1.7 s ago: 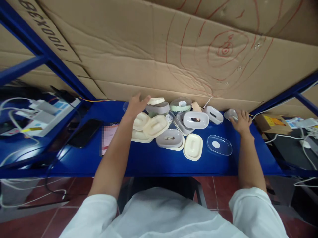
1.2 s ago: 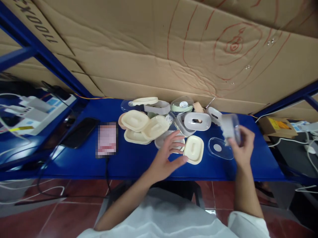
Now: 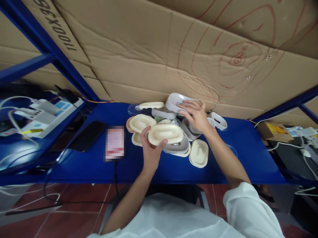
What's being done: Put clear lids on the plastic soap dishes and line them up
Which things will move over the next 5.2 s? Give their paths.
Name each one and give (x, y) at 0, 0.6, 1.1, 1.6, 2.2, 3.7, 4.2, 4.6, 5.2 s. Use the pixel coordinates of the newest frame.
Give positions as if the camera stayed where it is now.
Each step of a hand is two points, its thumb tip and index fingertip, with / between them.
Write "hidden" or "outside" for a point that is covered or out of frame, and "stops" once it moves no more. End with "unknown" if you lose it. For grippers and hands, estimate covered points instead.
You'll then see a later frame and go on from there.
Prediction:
cream soap dish tray: (165, 135) (198, 114) (220, 118) stops
clear lid with sticker: (232, 151) (232, 151) (232, 151) (226, 163) (151, 166) (147, 156) stops
clear lid with sticker: (173, 125) (173, 125) (173, 125) (173, 125) (173, 125) (173, 125) (179, 143) (186, 167) (180, 162)
grey slotted soap dish: (177, 145) (177, 145) (177, 145) (177, 145) (176, 145) (180, 165) (178, 164) (177, 160) (179, 161)
cream soap dish tray: (199, 153) (199, 153) (199, 153) (199, 153) (199, 153) (206, 148) stops
left hand: (167, 139)/(150, 127) (174, 150)/(162, 130) (166, 171)/(170, 167) (196, 185)/(203, 178) (149, 181)/(155, 176) (176, 180)/(177, 175) (173, 179)/(176, 172) (172, 181)/(173, 168) (174, 177)/(177, 165)
right hand: (180, 112)/(177, 108) (204, 128)/(201, 122) (236, 142)/(236, 135) (224, 179)/(225, 170) (180, 161)/(179, 150) (200, 171)/(199, 157) (185, 153)/(184, 141) (197, 183)/(195, 172) (186, 177)/(185, 161)

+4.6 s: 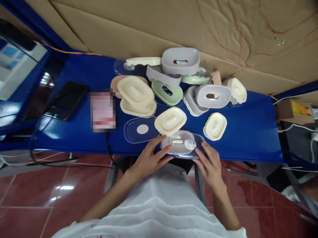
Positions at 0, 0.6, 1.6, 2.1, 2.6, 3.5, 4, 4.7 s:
clear lid with sticker: (142, 130) (142, 130) (132, 127) (151, 140) (151, 139) (144, 136) (144, 138) (173, 140)
clear lid with sticker: (186, 144) (181, 140) (191, 130) (195, 128) stops
grey slotted soap dish: (178, 142) (180, 143) (190, 133) (194, 129) stops
cream soap dish tray: (215, 126) (215, 126) (215, 126) (219, 132) (186, 154) (186, 149) hidden hidden
grey slotted soap dish: (213, 96) (213, 96) (213, 96) (213, 96) (213, 96) (229, 105) (182, 146) (174, 143)
left hand: (170, 156)/(172, 145) (172, 152)/(177, 142) (137, 147)/(136, 144) (137, 148)/(126, 131) (154, 155)/(158, 146) (172, 154)/(173, 151) (161, 154)/(164, 141) (174, 155)/(177, 146)
right hand: (196, 159)/(197, 150) (185, 152)/(185, 138) (196, 140)/(202, 125) (217, 143)/(219, 137) (190, 168)/(187, 163) (225, 125)/(227, 116) (184, 158)/(180, 151) (180, 156)/(180, 144)

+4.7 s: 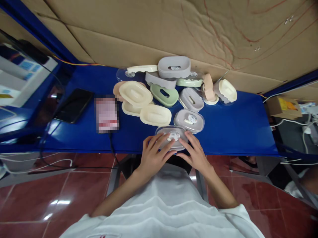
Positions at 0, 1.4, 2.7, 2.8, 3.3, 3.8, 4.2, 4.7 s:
clear lid with sticker: (171, 137) (225, 122) stops
grey slotted soap dish: (173, 139) (224, 124) stops
cream soap dish tray: (156, 115) (155, 132) hidden hidden hidden hidden hidden hidden
green slotted soap dish: (164, 94) (164, 94) (156, 137) (156, 138) (159, 138) (160, 139) (161, 140) (162, 138)
clear lid with sticker: hidden hidden (164, 100) (164, 100) (164, 129) (160, 137) (161, 137) (163, 137)
left hand: (173, 150)/(175, 141) (152, 144)/(155, 142) (148, 148)/(154, 141) (149, 150)/(153, 143) (152, 150)/(148, 134) (155, 149)/(154, 133) (155, 148)/(154, 137) (158, 148)/(155, 136)
right hand: (179, 153)/(178, 140) (199, 127)/(197, 115) (174, 128)/(165, 115) (175, 120)/(167, 106) (175, 115)/(169, 117) (161, 153)/(156, 133) (164, 150)/(153, 140) (163, 153)/(156, 138)

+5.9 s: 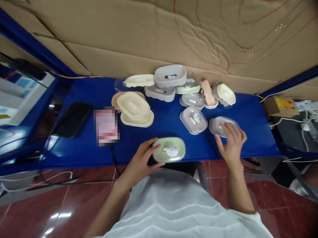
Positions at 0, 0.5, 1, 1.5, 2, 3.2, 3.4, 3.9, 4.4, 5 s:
grey slotted soap dish: (170, 75) (170, 75) (170, 75) (170, 75) (170, 75) (170, 75) (170, 75) (169, 75) (167, 138) (171, 142)
clear lid with sticker: (224, 126) (235, 117) stops
clear lid with sticker: (194, 120) (194, 120) (206, 123) (210, 121) stops
grey slotted soap dish: (194, 121) (194, 121) (205, 124) (210, 123) stops
grey slotted soap dish: (224, 128) (235, 118) stops
green slotted soap dish: (168, 150) (203, 148) (234, 137) stops
clear lid with sticker: (169, 149) (204, 148) (235, 136) stops
cream soap dish tray: (133, 105) (133, 105) (133, 105) (145, 116) (171, 140) (177, 122) stops
cream soap dish tray: (137, 119) (137, 119) (137, 119) (137, 119) (137, 119) (158, 144) (162, 144) (167, 142) (163, 152) hidden
left hand: (162, 162)/(160, 145) (202, 159)/(201, 139) (173, 130)/(175, 117) (147, 124)/(148, 114) (156, 144)/(167, 138) (157, 153)/(157, 151) (160, 154)/(160, 152) (163, 153)/(165, 151) (158, 153)/(163, 143) (164, 154)/(169, 147)
right hand: (214, 135)/(219, 123) (207, 159)/(205, 146) (206, 137)/(204, 125) (170, 140)/(162, 128) (182, 138)/(174, 132) (195, 102)/(197, 94) (197, 101)/(196, 96) (176, 86)/(173, 75) (170, 152)/(167, 146) (174, 156)/(167, 150)

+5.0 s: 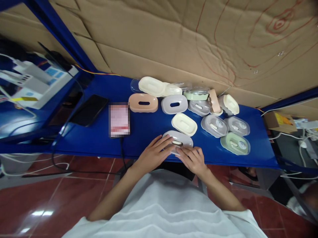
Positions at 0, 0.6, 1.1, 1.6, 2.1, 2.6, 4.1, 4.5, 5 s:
grey slotted soap dish: (177, 141) (165, 141) (171, 143) (171, 144) (173, 145) (172, 144) (258, 143) stops
cream soap dish tray: (184, 124) (184, 124) (184, 124) (184, 124) (184, 124) (184, 124) (165, 137) hidden hidden
clear lid with sticker: (185, 86) (176, 90) (171, 141) (172, 142) (174, 143) (173, 142) (259, 141) stops
grey slotted soap dish: (174, 104) (174, 104) (174, 104) (174, 104) (174, 104) (174, 104) (177, 105) (164, 133) (164, 137)
left hand: (170, 152)/(175, 147) (161, 153)/(164, 148) (167, 153)/(163, 130) (167, 153)/(169, 135) (167, 156)/(168, 135) (166, 154)/(166, 135) (160, 147)/(163, 141) (158, 146)/(165, 139) (159, 148)/(163, 142)
right hand: (178, 155)/(173, 149) (182, 88)/(179, 82) (175, 150)/(170, 143) (175, 156)/(170, 148) (176, 157)/(170, 146) (175, 158)/(169, 145) (181, 115)/(175, 109) (174, 148)/(166, 143) (173, 103)/(170, 97)

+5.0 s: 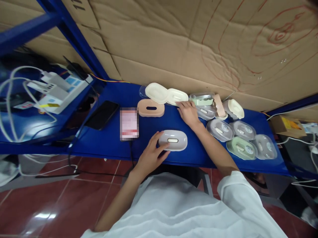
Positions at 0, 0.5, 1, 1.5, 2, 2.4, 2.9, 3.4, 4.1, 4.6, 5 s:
grey slotted soap dish: (173, 140) (173, 142) (173, 142) (175, 142) (174, 143) (183, 145) (258, 121) (255, 122) stops
clear lid with sticker: hidden (179, 106) (180, 108) (177, 138) (174, 141) (184, 143) (259, 119) (256, 121) stops
cream soap dish tray: (177, 97) (193, 126) (197, 129) (197, 129) (197, 129) (197, 129) (204, 133) (183, 141) (171, 147) hidden hidden
peach slotted soap dish: (151, 108) (151, 108) (151, 108) (151, 108) (151, 108) (151, 108) (151, 108) (151, 108) (170, 136) (171, 141) (170, 143)
clear lid with sticker: (143, 91) (143, 91) (143, 91) (143, 91) (143, 91) (143, 91) (143, 91) (143, 91) (143, 91) (143, 91) (154, 107)
left hand: (167, 151)/(170, 145) (167, 152)/(171, 148) (167, 152)/(170, 145) (170, 153)/(171, 136) (169, 152)/(168, 136) (175, 157)/(173, 136) (189, 148)/(197, 138) (174, 151)/(176, 146) (163, 150)/(168, 141) (165, 151)/(170, 145) (165, 154)/(167, 147)
right hand: (179, 107)/(176, 102) (194, 137)/(191, 134) (183, 113)/(181, 114) (187, 130)/(181, 125) (175, 155)/(172, 139) (186, 157)/(183, 142) (255, 124)/(263, 119) (208, 128)/(202, 120) (177, 151)/(168, 145) (164, 112)/(160, 103) (157, 114)/(155, 103)

